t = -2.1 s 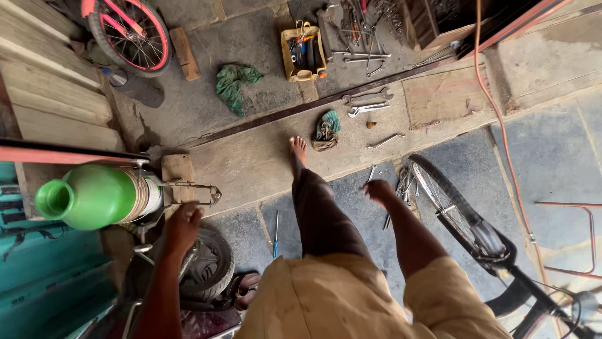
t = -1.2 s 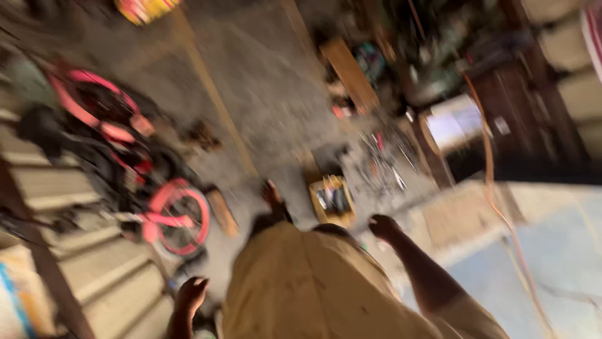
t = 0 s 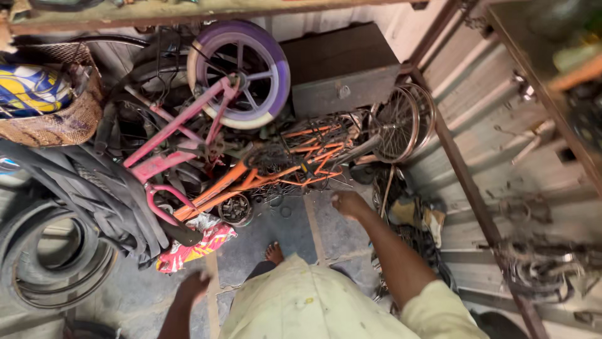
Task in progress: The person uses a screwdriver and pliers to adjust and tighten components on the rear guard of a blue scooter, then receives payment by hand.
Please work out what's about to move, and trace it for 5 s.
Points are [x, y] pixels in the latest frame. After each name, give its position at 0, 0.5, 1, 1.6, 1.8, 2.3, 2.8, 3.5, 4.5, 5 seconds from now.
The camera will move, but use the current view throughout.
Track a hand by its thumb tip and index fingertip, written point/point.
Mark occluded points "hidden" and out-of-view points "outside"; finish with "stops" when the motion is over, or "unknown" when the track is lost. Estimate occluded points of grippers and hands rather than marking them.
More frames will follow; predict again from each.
black-handled screwdriver: hidden hidden hidden hidden hidden hidden hidden [347, 79] outside outside
dark metal box lid: [340, 62] [340, 75] [339, 78] [335, 65] [328, 67] [329, 64] [327, 65] [342, 65] hidden hidden
left hand: [218, 269]/[209, 264] [280, 177]/[275, 174] [314, 158]/[309, 156] [308, 84]/[299, 83] [303, 79]/[298, 78] [300, 74]/[299, 76] [304, 79]/[304, 81] [307, 95]/[308, 97] outside outside
right hand: [332, 202]/[332, 194] [330, 107]/[341, 111] [337, 91]/[338, 96] [342, 73]/[333, 67] [322, 78]/[316, 74] [296, 87]/[295, 83] [292, 84]/[294, 80] [332, 79]/[330, 86] outside outside

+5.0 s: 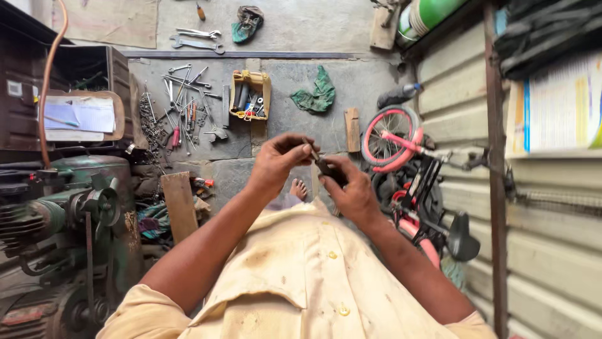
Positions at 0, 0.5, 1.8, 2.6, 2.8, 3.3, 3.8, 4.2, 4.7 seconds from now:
black-handled screwdriver: [325, 167] outside outside outside outside outside outside outside outside
left hand: [305, 150]/[309, 143] outside outside outside outside outside outside outside outside
right hand: [323, 180]/[325, 161] outside outside outside outside outside outside outside outside

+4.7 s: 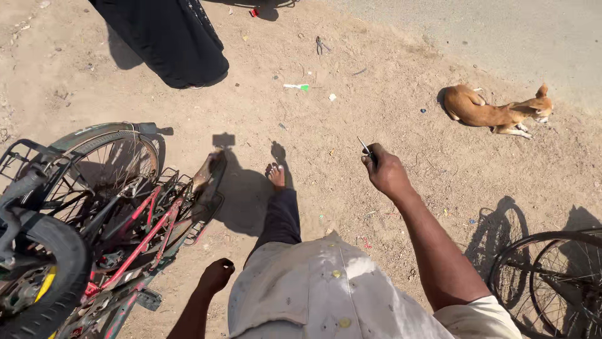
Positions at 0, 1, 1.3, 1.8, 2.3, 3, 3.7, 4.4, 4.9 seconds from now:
black-handled screwdriver: [369, 153] [349, 23] outside outside stops
left hand: [237, 263]/[235, 261] [283, 9]/[277, 16] outside outside outside outside outside outside outside
right hand: [363, 162]/[369, 161] [350, 22]/[353, 30] outside/[339, 1] outside stops

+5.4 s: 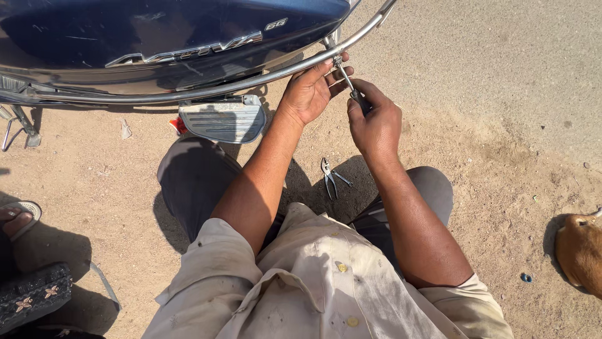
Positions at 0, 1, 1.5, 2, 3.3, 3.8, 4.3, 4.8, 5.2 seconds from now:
black-handled screwdriver: [355, 93] [353, 92] [355, 91] [353, 87] [358, 70] [358, 71] [356, 77] [349, 81] [349, 82]
right hand: [359, 96]/[353, 80] [354, 99]/[348, 84] [356, 98]/[359, 71] [355, 98]/[362, 71] [342, 64]/[340, 72] [344, 64]/[344, 67] [349, 67]/[344, 69] [348, 61]/[338, 71] [348, 62]/[337, 72]

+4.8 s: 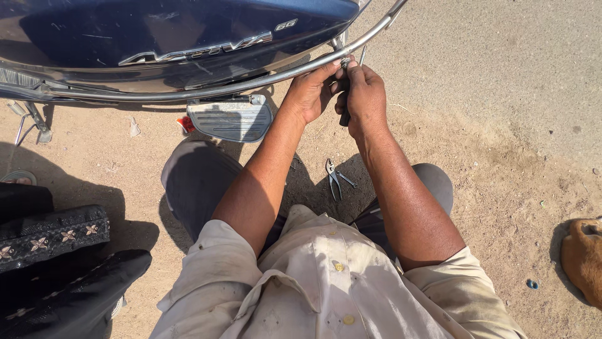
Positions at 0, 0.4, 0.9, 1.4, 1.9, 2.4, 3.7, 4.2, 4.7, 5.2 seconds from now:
black-handled screwdriver: [355, 83] [355, 84] [360, 82] [363, 84] [344, 136] [333, 155] hidden [367, 168] stops
small metal clamp: [344, 62] [344, 62] [344, 62] [345, 64] [328, 139] [318, 157] [315, 109] [327, 65] [323, 64] [327, 74]
small steel screw: [345, 64] [345, 63] [346, 61] hidden hidden hidden [312, 173] stops
chrome scooter guard rail: [237, 89] [237, 89] [237, 89] [237, 89] [237, 89] [237, 89] [237, 89] [250, 85] [241, 88] [244, 90]
left hand: [337, 61]/[340, 61] [338, 61]/[344, 61] [336, 62]/[342, 61] [334, 63]/[341, 59] [322, 134]/[322, 134] [313, 155]/[311, 155] [311, 118]/[309, 115] [322, 71]/[325, 58] [328, 74]/[320, 50] [327, 88]/[325, 75]
right hand: [354, 63]/[343, 73] [354, 64]/[343, 74] [350, 66]/[347, 73] [350, 72]/[349, 72] [335, 141]/[339, 138] [322, 162]/[322, 159] [349, 137]/[354, 129] [349, 71]/[341, 48] [336, 74]/[332, 53] [323, 76]/[325, 61]

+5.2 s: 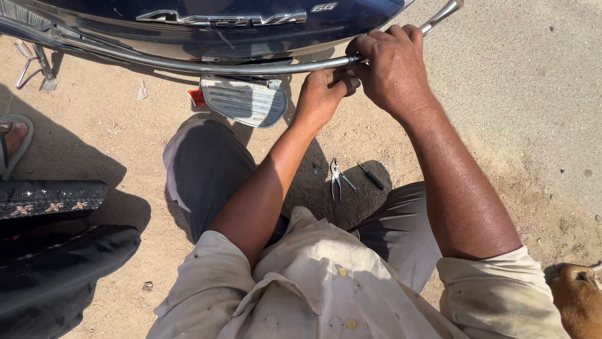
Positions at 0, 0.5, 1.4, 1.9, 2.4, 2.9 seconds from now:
small metal clamp: [355, 68] [350, 61] [341, 70] [348, 69] [340, 65] [342, 69]
chrome scooter guard rail: [263, 70] [260, 70] [247, 72] stops
left hand: [350, 83]/[351, 70] [345, 56]/[346, 47] [346, 53]/[345, 52] [348, 53]/[347, 53] [342, 64]/[341, 58] [346, 63]/[346, 55]
right hand: [349, 70]/[354, 55] [384, 71]/[385, 48] [346, 73]/[337, 66] [356, 76]/[354, 72] [343, 72]/[340, 81] [341, 70]/[337, 78]

